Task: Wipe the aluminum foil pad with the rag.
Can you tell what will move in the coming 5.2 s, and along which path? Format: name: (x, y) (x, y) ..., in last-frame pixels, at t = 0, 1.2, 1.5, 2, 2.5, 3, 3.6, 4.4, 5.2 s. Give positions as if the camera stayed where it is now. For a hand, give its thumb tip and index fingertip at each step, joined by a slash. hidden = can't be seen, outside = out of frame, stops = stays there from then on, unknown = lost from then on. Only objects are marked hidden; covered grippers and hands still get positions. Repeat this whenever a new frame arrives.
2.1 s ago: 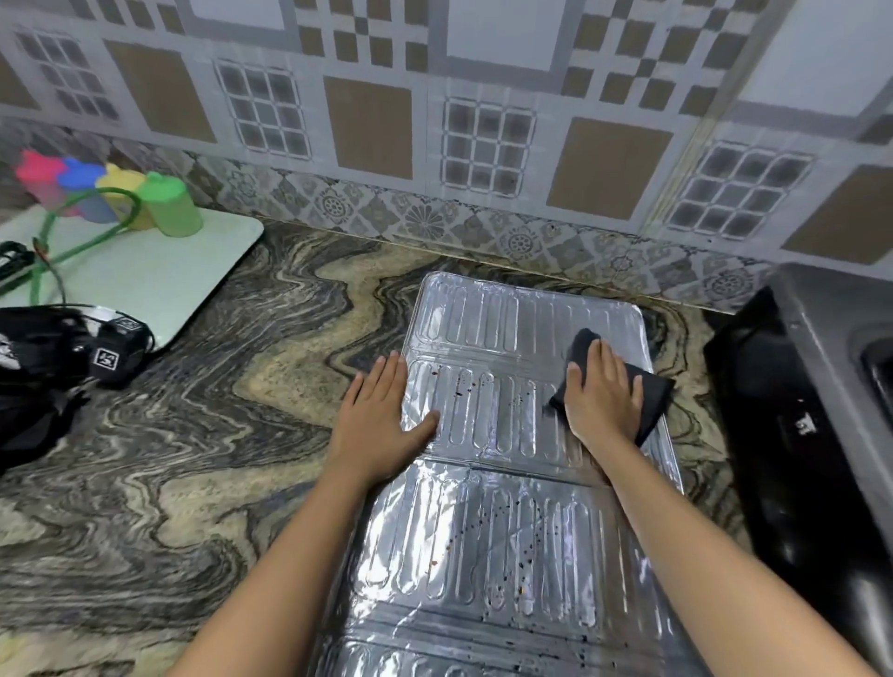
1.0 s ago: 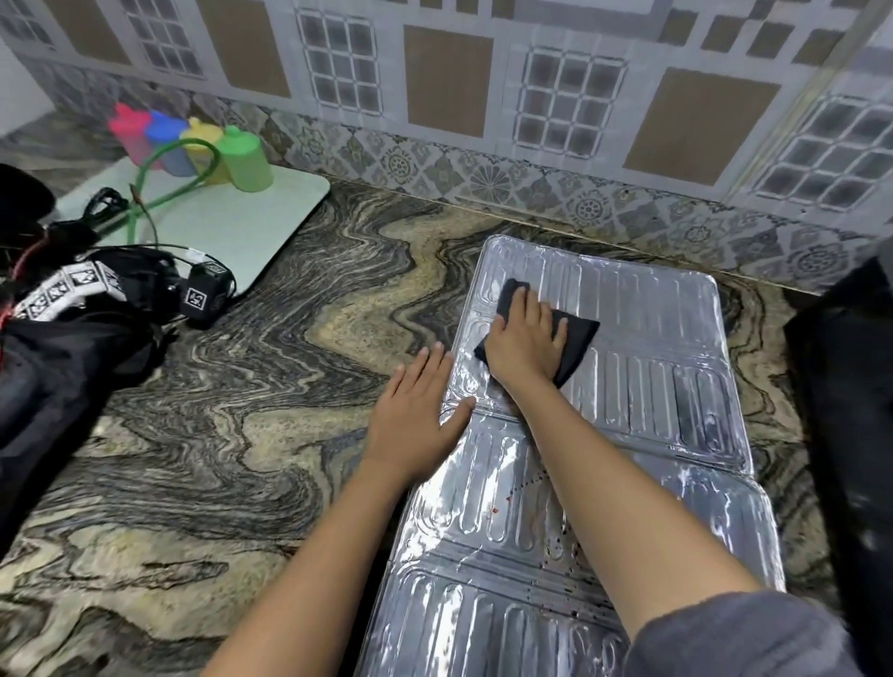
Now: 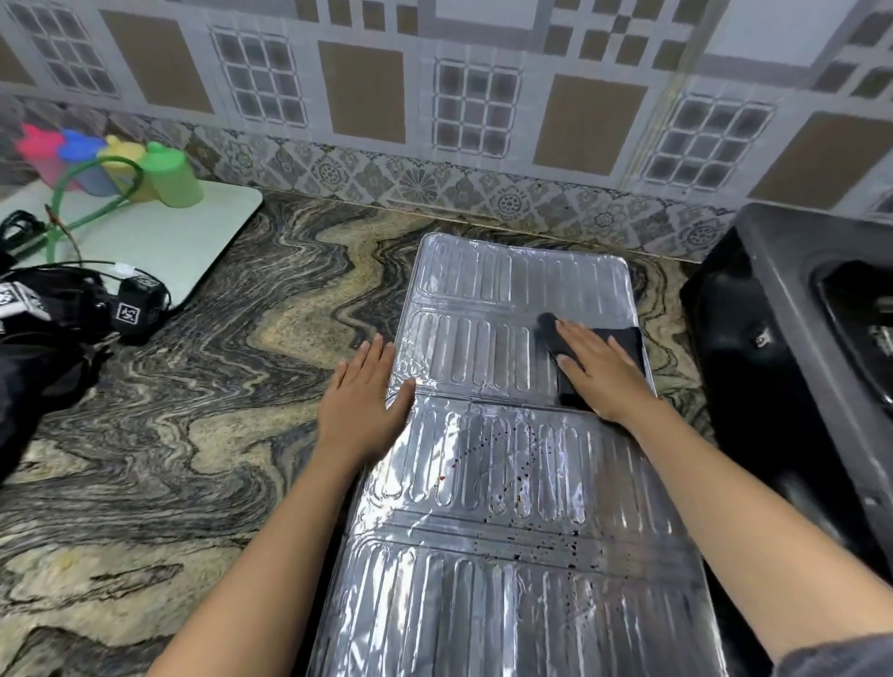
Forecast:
dark gray rag: (594, 360) (551, 363) (494, 351) (446, 340) (450, 346) (542, 352) (621, 365) (631, 313) (645, 432)
left hand: (412, 378)/(390, 338) (412, 416)/(379, 369) (410, 416)/(378, 368) (407, 414)/(374, 368) (407, 414)/(374, 368) (407, 415)/(374, 370) (410, 416)/(376, 370) (409, 415)/(374, 369) (405, 501)/(355, 467)
right hand: (561, 356)/(559, 322) (514, 346)/(541, 321) (455, 336)/(477, 306) (404, 340)/(406, 305) (425, 365)/(400, 335) (512, 358)/(498, 325) (573, 363)/(593, 325) (635, 309)/(645, 288) (655, 409)/(656, 375)

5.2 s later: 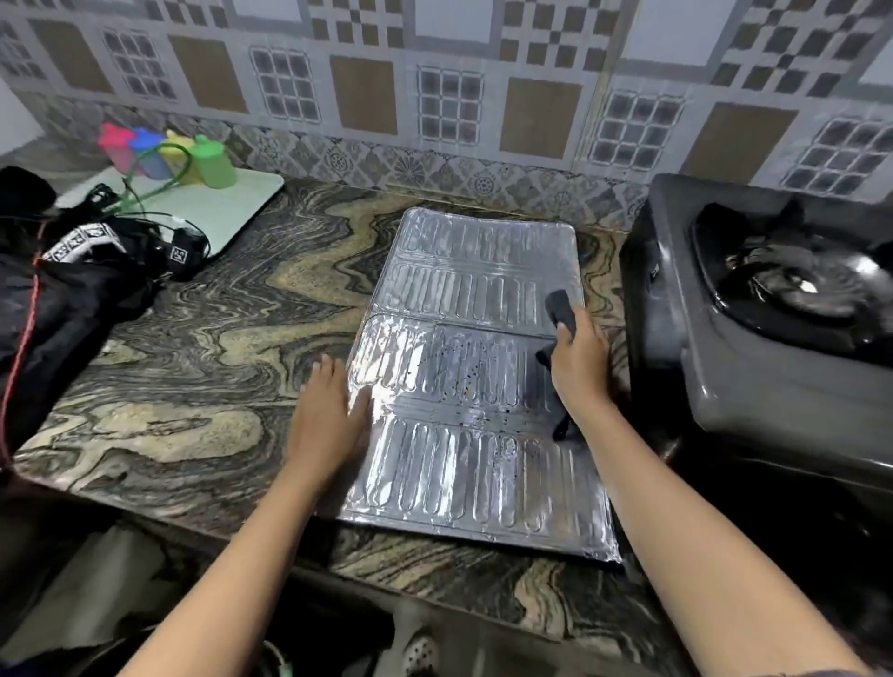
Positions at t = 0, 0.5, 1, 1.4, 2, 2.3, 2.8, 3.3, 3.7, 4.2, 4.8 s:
dark gray rag: (561, 342) (553, 377) (511, 370) (462, 360) (400, 356) (429, 373) (548, 398) (549, 428) (526, 434) (441, 419) (399, 430)
left hand: (372, 383)/(339, 367) (359, 416)/(325, 377) (358, 415)/(326, 374) (357, 416)/(325, 374) (355, 414)/(323, 375) (358, 417)/(325, 376) (361, 414)/(328, 374) (362, 421)/(332, 378) (337, 477)/(322, 421) (338, 475)/(321, 422) (313, 479)/(310, 429)
right hand: (565, 320)/(571, 300) (521, 359)/(537, 334) (472, 348)/(488, 325) (421, 343)/(435, 317) (362, 355)/(358, 326) (404, 380)/(384, 358) (513, 389)/(516, 360) (509, 406)/(525, 377) (491, 411)/(512, 382) (399, 400)/(415, 368) (355, 433)/(347, 397)

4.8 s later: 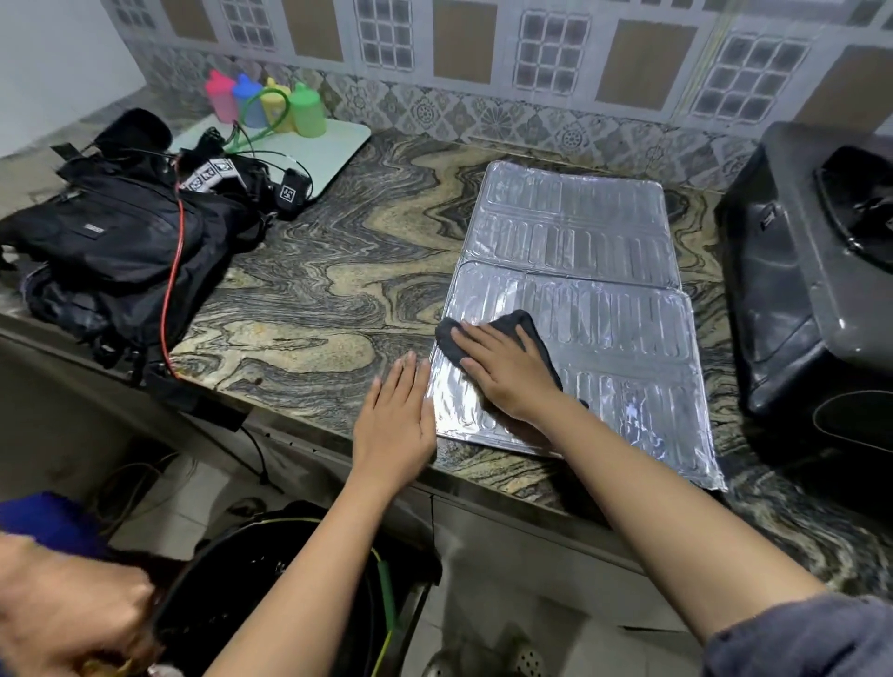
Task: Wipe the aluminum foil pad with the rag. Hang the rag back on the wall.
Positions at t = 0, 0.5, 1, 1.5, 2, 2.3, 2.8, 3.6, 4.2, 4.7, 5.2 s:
dark gray rag: (502, 359) (639, 389) (594, 408) (541, 397) (529, 419) (606, 443) (676, 441) (689, 344) (634, 295) (565, 309) (562, 317)
left hand: (428, 393)/(423, 350) (426, 395)/(423, 353) (432, 395)/(429, 355) (422, 401)/(425, 364) (418, 401)/(421, 364) (419, 402)/(422, 364) (419, 402)/(423, 364) (446, 379)/(437, 348) (613, 258)/(609, 227) (621, 194)/(646, 167) (571, 167)/(579, 149)
right hand: (463, 357)/(452, 326) (610, 381)/(608, 349) (549, 386)/(565, 353) (496, 378)/(513, 344) (491, 423)/(483, 382) (567, 440)/(565, 393) (644, 434)/(660, 399) (708, 356)/(701, 316) (647, 303)/(634, 250) (627, 275)/(625, 213) (585, 262)/(604, 216)

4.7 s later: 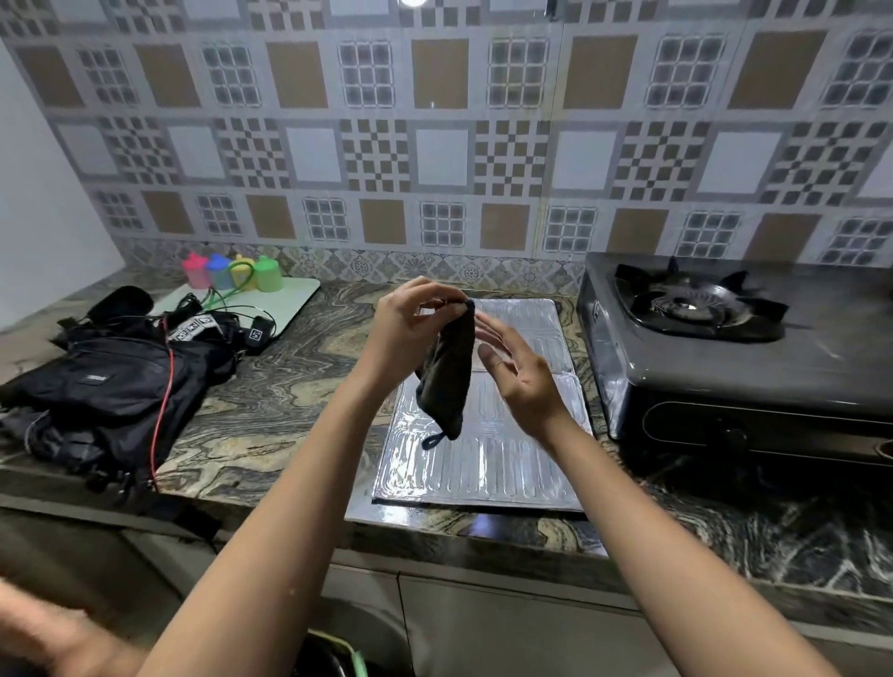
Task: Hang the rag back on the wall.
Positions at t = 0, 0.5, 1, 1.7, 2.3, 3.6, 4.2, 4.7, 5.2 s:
dark gray rag: (446, 370) (449, 377) (477, 364) (543, 317) (530, 281) (542, 56) (545, 66) (545, 67) (549, 57)
left hand: (461, 307)/(468, 293) (435, 297)/(438, 287) (443, 284)/(440, 287) (510, 248)/(513, 249) (523, 263)/(514, 240) (533, 30)/(529, 8) (533, 46)/(531, 35) (528, 47)/(526, 39) (533, 25)/(522, 12)
right hand: (477, 347)/(471, 316) (454, 344)/(458, 318) (496, 335)/(486, 327) (560, 303)/(551, 281) (544, 274)/(534, 244) (563, 29)/(561, 8) (562, 54)/(564, 37) (570, 58)/(570, 41) (577, 51)/(577, 33)

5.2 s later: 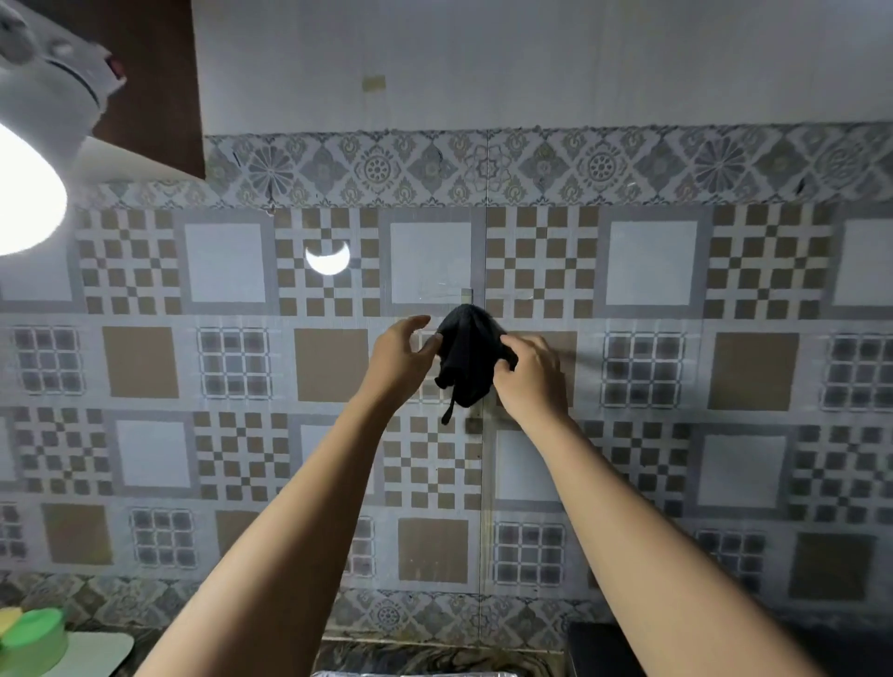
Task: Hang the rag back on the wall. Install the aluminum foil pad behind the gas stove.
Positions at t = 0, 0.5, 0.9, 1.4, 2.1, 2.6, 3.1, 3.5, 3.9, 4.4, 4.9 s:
folding aluminum foil pad: (416, 674) (416, 674) (416, 674) outside outside outside outside outside outside outside (236, 671)
left hand: (440, 331)/(427, 312) (425, 430)/(411, 399) outside outside outside outside outside outside outside outside outside
right hand: (504, 357)/(502, 333) (472, 473)/(469, 438) outside outside outside outside outside (259, 663)/(235, 664) (263, 613)/(243, 613) (219, 613)/(194, 611) (267, 547)/(255, 540)

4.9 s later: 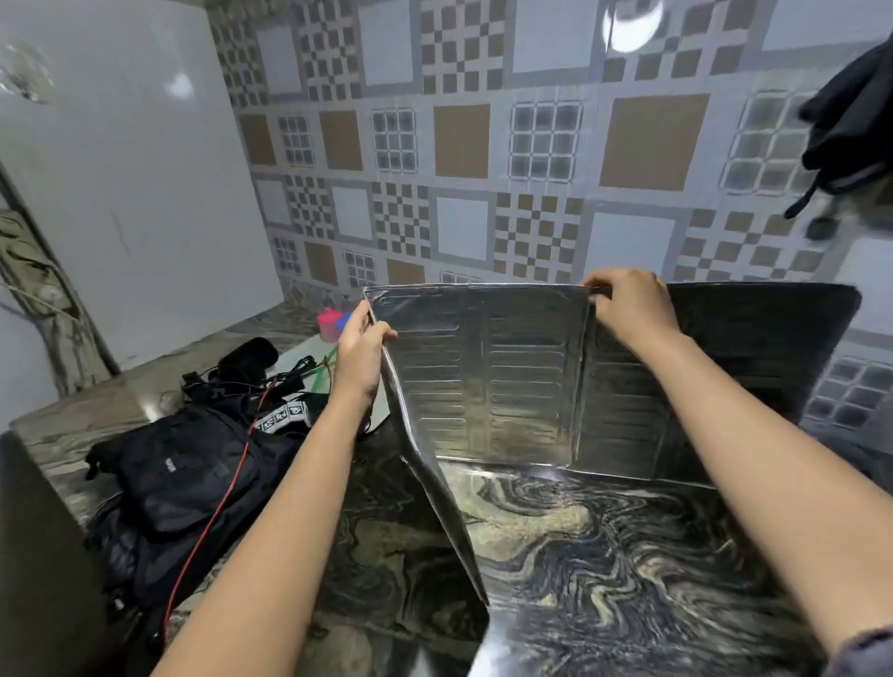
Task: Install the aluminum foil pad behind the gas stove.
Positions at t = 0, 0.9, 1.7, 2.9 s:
folding aluminum foil pad: (537, 384) (826, 382) outside outside
left hand: (391, 334)/(371, 304) (654, 320)/(678, 285) outside/(890, 297) outside
right hand: (596, 291)/(582, 286) outside outside outside

